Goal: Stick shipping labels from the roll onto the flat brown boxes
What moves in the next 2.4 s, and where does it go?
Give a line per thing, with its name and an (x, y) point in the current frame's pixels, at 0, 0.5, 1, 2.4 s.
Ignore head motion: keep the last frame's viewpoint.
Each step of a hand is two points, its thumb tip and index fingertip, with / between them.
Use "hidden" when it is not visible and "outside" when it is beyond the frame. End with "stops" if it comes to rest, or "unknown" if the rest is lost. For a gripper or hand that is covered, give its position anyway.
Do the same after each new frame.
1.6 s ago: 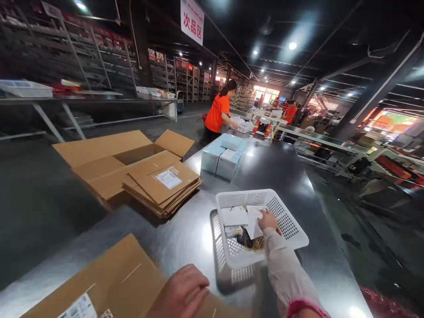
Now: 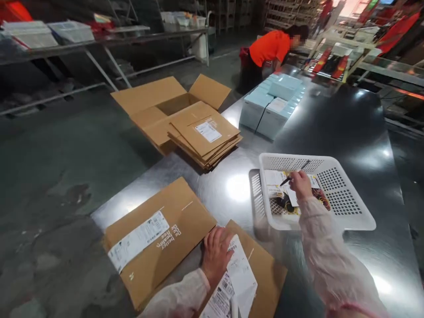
white printed paper slip: (240, 268) (234, 269) (230, 276) (230, 272)
black pen: (295, 173) (262, 256) (255, 251) (254, 251)
left hand: (229, 247)/(233, 236) (236, 286)/(240, 266) stops
right hand: (293, 166)/(289, 176) (256, 247)/(246, 248) (240, 246)/(240, 251) (239, 245)/(245, 257)

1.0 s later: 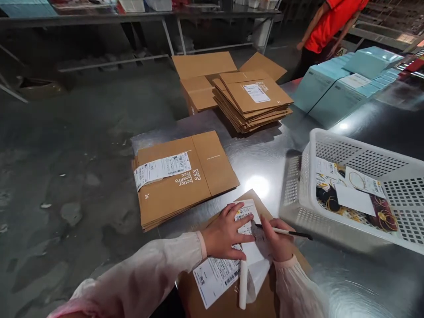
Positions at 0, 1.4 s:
right hand: (265, 218)/(261, 226) (263, 218)/(265, 235)

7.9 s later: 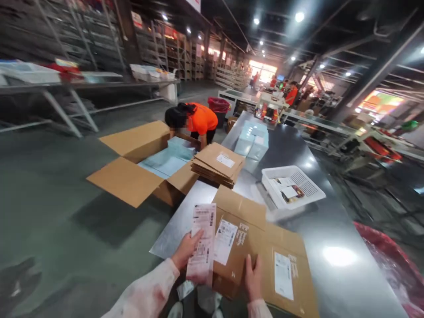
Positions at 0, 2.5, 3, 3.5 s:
strip of shipping labels: (202, 243) (216, 239) (229, 271) (211, 279)
flat brown box: (235, 237) (251, 250) (278, 246) (278, 246)
left hand: (208, 230)/(208, 233) (219, 242)/(216, 243) (232, 265)/(229, 264) (216, 267)/(208, 272)
right hand: (252, 256)/(256, 253) (290, 280)/(292, 269) (224, 273)/(219, 267) (218, 254)/(217, 257)

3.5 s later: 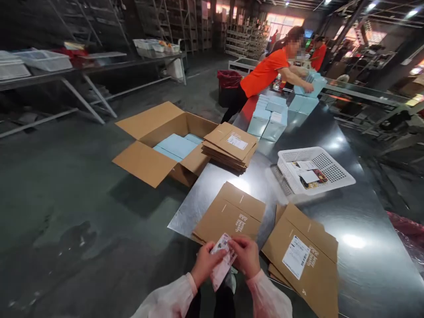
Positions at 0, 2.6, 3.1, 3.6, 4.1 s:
strip of shipping labels: (223, 259) hidden hidden (253, 238) (215, 254)
small white paper sheet: (308, 176) hidden (303, 176) (303, 168) (303, 168)
right hand: (229, 237)/(229, 239) (317, 168)/(313, 168) (309, 169)/(308, 172) (258, 236)/(246, 236) (216, 242)/(217, 244)

